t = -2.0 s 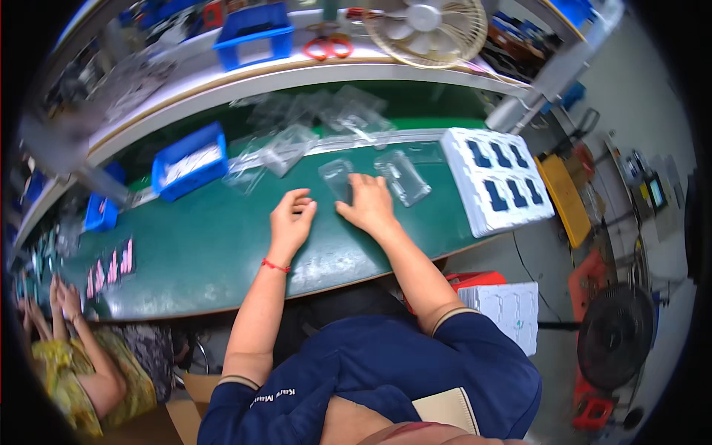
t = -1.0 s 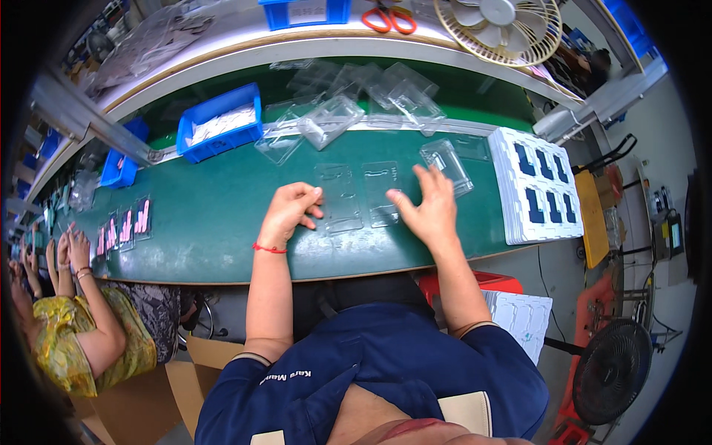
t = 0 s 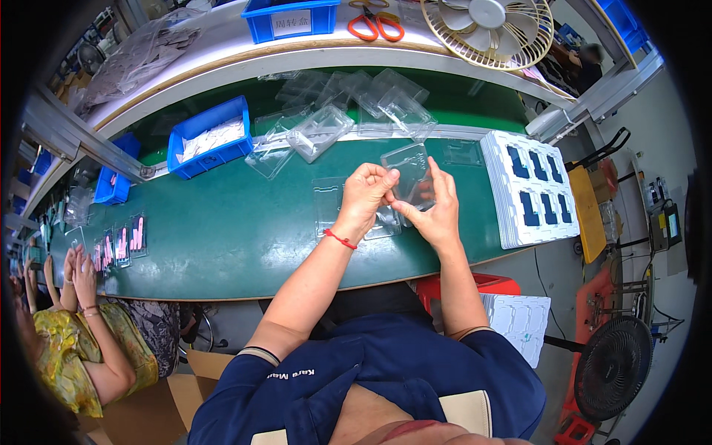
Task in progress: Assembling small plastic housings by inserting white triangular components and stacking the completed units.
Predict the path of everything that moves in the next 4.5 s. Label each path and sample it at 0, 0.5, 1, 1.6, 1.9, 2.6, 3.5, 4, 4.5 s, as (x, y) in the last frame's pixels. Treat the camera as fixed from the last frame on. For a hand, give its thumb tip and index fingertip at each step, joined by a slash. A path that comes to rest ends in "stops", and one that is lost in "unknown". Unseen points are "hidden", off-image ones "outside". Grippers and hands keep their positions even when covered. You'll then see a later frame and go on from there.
clear plastic blister tray: (328, 204) (328, 204) (328, 204) (328, 204) (328, 204) (328, 204) (273, 226) (264, 228) (264, 228)
clear plastic blister tray: (383, 217) (383, 217) (383, 217) (383, 217) (340, 189) (298, 204) (307, 216) (305, 223) (305, 223)
clear plastic blister tray: (407, 176) (422, 183) (419, 193) (409, 199) (385, 198) (353, 204) (350, 221) stops
clear plastic blister tray: (407, 176) (422, 183) (419, 193) (410, 199) (396, 219) stops
clear plastic blister tray: (407, 176) (422, 183) (471, 196) (471, 196) (471, 196) (426, 175) (430, 201) stops
clear plastic blister tray: (462, 154) (462, 154) (462, 154) (462, 154) (462, 154) hidden (462, 196) (457, 200) (457, 200)
left hand: (394, 173)/(386, 173) (408, 187)/(409, 190) (408, 192)/(410, 196) (397, 192)/(399, 196) (372, 185)/(373, 189) (388, 245)/(381, 221) (339, 259)/(316, 227) (323, 253)/(307, 226) (311, 249)/(302, 229)
right hand: (393, 208)/(431, 157) (408, 202)/(438, 169) (423, 205)/(451, 178) (406, 201)/(423, 169) (421, 190)/(437, 168) (431, 197)/(431, 186) (441, 226)/(465, 198) (558, 197)/(564, 206) (538, 197)/(548, 204)

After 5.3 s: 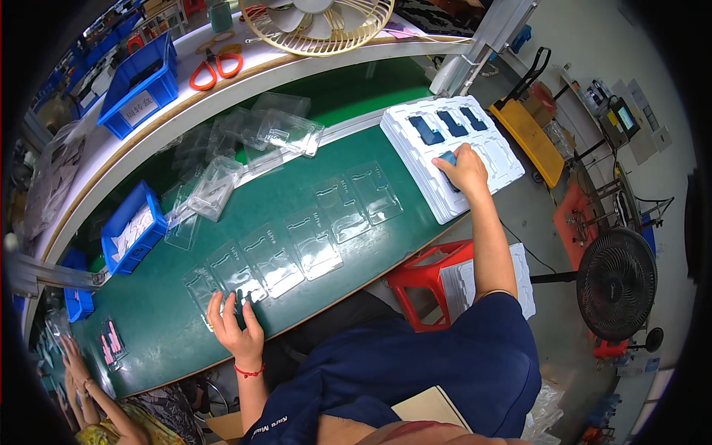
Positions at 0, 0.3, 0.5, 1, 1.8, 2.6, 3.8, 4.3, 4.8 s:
dark blue flat plate: hidden hidden hidden hidden hidden hidden (218, 325) (209, 291) (202, 310)
dark blue flat plate: hidden hidden hidden hidden hidden hidden hidden (210, 342) (229, 313)
dark blue flat plate: (449, 169) (452, 171) (455, 160) hidden hidden hidden hidden hidden (206, 337)
left hand: (242, 305)/(231, 296) (242, 307)/(233, 299) (245, 315)/(241, 317) (246, 316)/(241, 315) (248, 318)/(245, 319) (252, 318)/(249, 320) (245, 329)/(230, 300) (220, 350)/(214, 328) (225, 335)/(220, 318)
right hand: (433, 163)/(456, 158) (435, 165)/(457, 162) (438, 158)/(459, 157) (460, 113)/(479, 114) (444, 109)/(465, 108) (397, 124)/(422, 112) (228, 323)/(207, 301) (207, 281)/(196, 269) (225, 302)/(211, 290)

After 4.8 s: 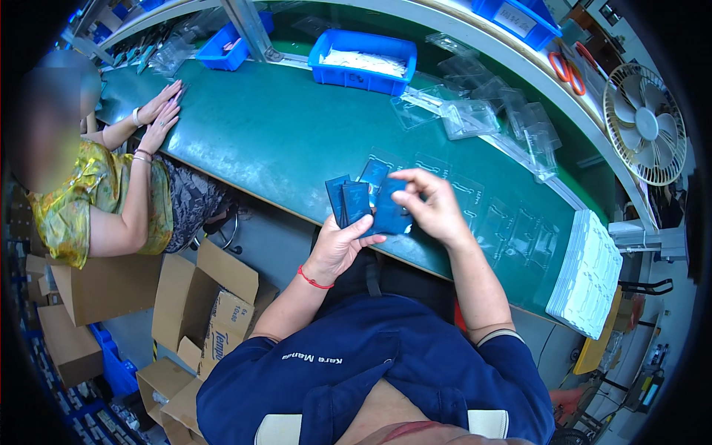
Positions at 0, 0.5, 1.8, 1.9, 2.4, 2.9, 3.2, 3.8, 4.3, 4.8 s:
clear plastic blister tray: (428, 172) (428, 172) (428, 172) (428, 172) (428, 172) (405, 181) (351, 152) (326, 141) stops
clear plastic blister tray: (439, 212) (439, 212) (439, 212) (439, 212) (439, 212) (438, 211) (385, 174) (363, 160) stops
clear plastic blister tray: (534, 241) (534, 241) (534, 241) (534, 241) (534, 241) (523, 241) (487, 212) (477, 206) stops
dark blue flat plate: (392, 207) hidden (415, 193) (415, 193) (415, 193) (401, 182) (348, 152) (325, 139) stops
dark blue flat plate: (356, 202) (413, 209) hidden hidden (453, 222) (444, 211) (386, 172) (362, 159) stops
dark blue flat plate: hidden (389, 207) (402, 186) stops
dark blue flat plate: hidden hidden (525, 234) (526, 234) (442, 195) stops
dark blue flat plate: hidden (370, 200) (447, 221) (445, 220) (537, 243) (522, 238) (484, 210) (476, 205) stops
left hand: (366, 217)/(371, 200) (399, 223)/(401, 204) (467, 237)/(466, 219) (464, 236)/(462, 216) (483, 285)/(490, 221) (449, 238)/(438, 180) (401, 198)/(386, 147) (384, 73)/(387, 62) (385, 73)/(383, 67) (359, 45)/(358, 46)
right hand: (396, 196)/(394, 175) (412, 213)/(416, 181) (526, 228)/(535, 215) (525, 229)/(536, 216) (540, 244)/(540, 246) (488, 263)/(526, 232) (438, 252)/(474, 200) (428, 244)/(451, 210) (430, 242)/(448, 208) (451, 197)/(462, 178)

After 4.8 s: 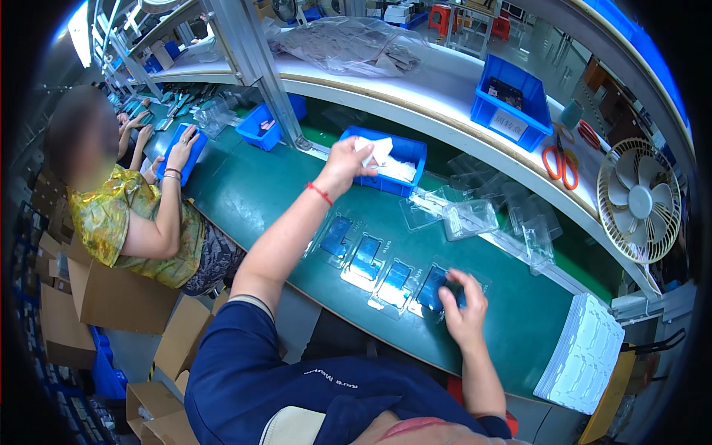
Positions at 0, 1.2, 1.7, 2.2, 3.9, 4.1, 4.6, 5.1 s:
white triangular piece: (373, 150) (301, 230) stops
white triangular piece: (373, 150) (294, 249) (323, 257) (333, 261) (335, 246) stops
white triangular piece: (373, 150) (298, 249) (328, 257) (347, 265) (369, 258) stops
white triangular piece: (373, 150) (285, 250) (316, 259) hidden (396, 285) stops
white triangular piece: (373, 150) (297, 249) (325, 256) (337, 262) (432, 295) stops
left hand: (372, 145)/(373, 144) (299, 247)/(302, 240) (329, 252)/(330, 246) (342, 260)/(342, 254) (332, 233)/(333, 220) (366, 178)/(365, 166) (370, 147)/(369, 146) (437, 236)/(434, 241)
right hand: (441, 291)/(453, 274) (315, 243)/(320, 243) (338, 248)/(345, 250) (363, 265)/(372, 260) (431, 303)/(440, 295) (440, 296)/(446, 297) (441, 297)/(446, 304) (450, 285)/(462, 270)

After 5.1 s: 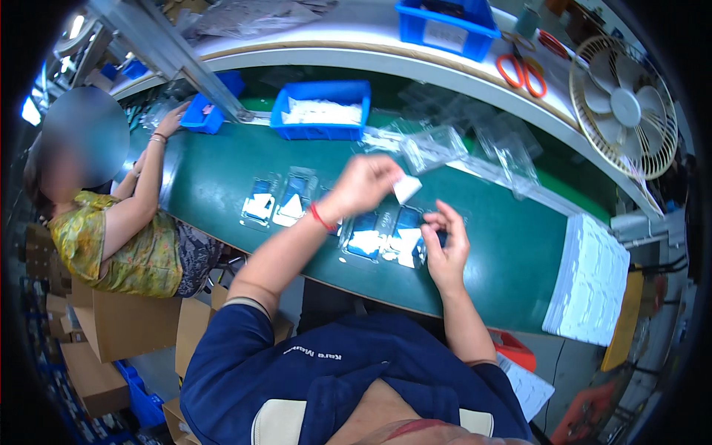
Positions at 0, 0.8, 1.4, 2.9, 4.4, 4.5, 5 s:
clear plastic blister tray: (260, 201) (255, 202) (173, 173) hidden (156, 174) stops
clear plastic blister tray: (295, 197) (284, 200) (187, 171) hidden (163, 182) stops
clear plastic blister tray: (323, 213) (323, 213) (204, 173) hidden (179, 183) stops
clear plastic blister tray: (405, 235) (398, 230) (247, 191) hidden (217, 184) stops
clear plastic blister tray: (445, 231) (438, 231) (276, 190) hidden hidden hidden hidden
dark blue flat plate: (260, 200) (255, 200) hidden hidden (156, 172) stops
dark blue flat plate: (295, 195) (285, 195) (187, 168) hidden (164, 181) stops
dark blue flat plate: (323, 211) (323, 211) (204, 171) hidden (179, 183) stops
dark blue flat plate: (405, 233) (396, 227) (246, 188) hidden (218, 182) stops
dark blue flat plate: (443, 231) (436, 228) (275, 189) hidden hidden hidden hidden
white triangular piece: (291, 207) (285, 206) (186, 175) hidden hidden hidden hidden
white triangular piece: (332, 213) (332, 213) (205, 175) hidden (182, 180) stops
white triangular piece: (408, 238) (400, 235) (248, 190) hidden (214, 188) stops
white triangular piece: (406, 188) (432, 240) (273, 196) hidden hidden hidden hidden
white molded packing tray: (590, 278) (590, 278) (590, 278) (508, 408) (516, 411) stops
clear plastic blister tray: hidden hidden hidden hidden (534, 171) (509, 196) (461, 229)
clear plastic blister tray: hidden hidden hidden hidden (529, 167) (504, 193) (458, 223)
clear plastic blister tray: hidden hidden hidden hidden (532, 170) (507, 195) (460, 227)
left hand: (400, 175)/(399, 181) (330, 216)/(291, 187) (198, 173)/(182, 170) (429, 231)/(439, 219) (444, 206)/(445, 205) (444, 202)/(449, 194) (447, 216)/(446, 219)
right hand: (425, 225)/(436, 207) (410, 274)/(409, 232) (283, 221)/(280, 179) (492, 387)/(510, 388) (531, 194)/(545, 178) (503, 209)/(524, 189) (448, 231)/(480, 210)

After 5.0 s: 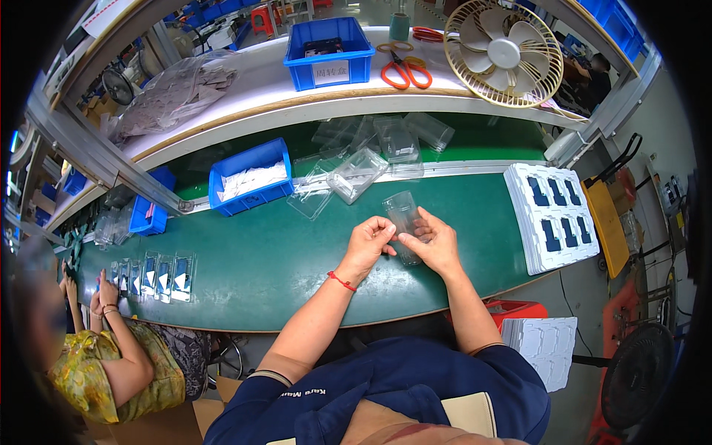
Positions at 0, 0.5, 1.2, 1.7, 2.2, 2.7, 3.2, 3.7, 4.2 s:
clear plastic blister tray: (405, 226) (488, 227) stops
clear plastic blister tray: (405, 226) (408, 232) (437, 229) (459, 226) stops
clear plastic blister tray: (405, 226) (407, 232) (428, 236) stops
clear plastic blister tray: (400, 145) (400, 145) (400, 145) (393, 174) (369, 220) (370, 216) (365, 232) (387, 234) (376, 239)
clear plastic blister tray: hidden hidden hidden (393, 174) (370, 220) (371, 216) (365, 232) (387, 234) (376, 239)
stack of clear plastic trays: (357, 175) (357, 175) (357, 175) (357, 175) (357, 175) (357, 175) (357, 175) (354, 169) (347, 206)
left hand: (393, 225)/(393, 228) (394, 226)/(397, 229) (397, 235)/(391, 225) (385, 213)/(373, 195) (362, 207)/(365, 195) (359, 238)/(354, 222) (350, 227)/(347, 229) (332, 175)/(325, 170) (363, 233)/(364, 238)
right hand: (401, 237)/(420, 207) (428, 232)/(454, 204) (392, 164)/(412, 141) (397, 203)/(407, 152) (395, 233)/(379, 193) (369, 220)/(385, 184) (367, 240)/(377, 194) (386, 237)/(387, 199) (373, 246)/(381, 200)

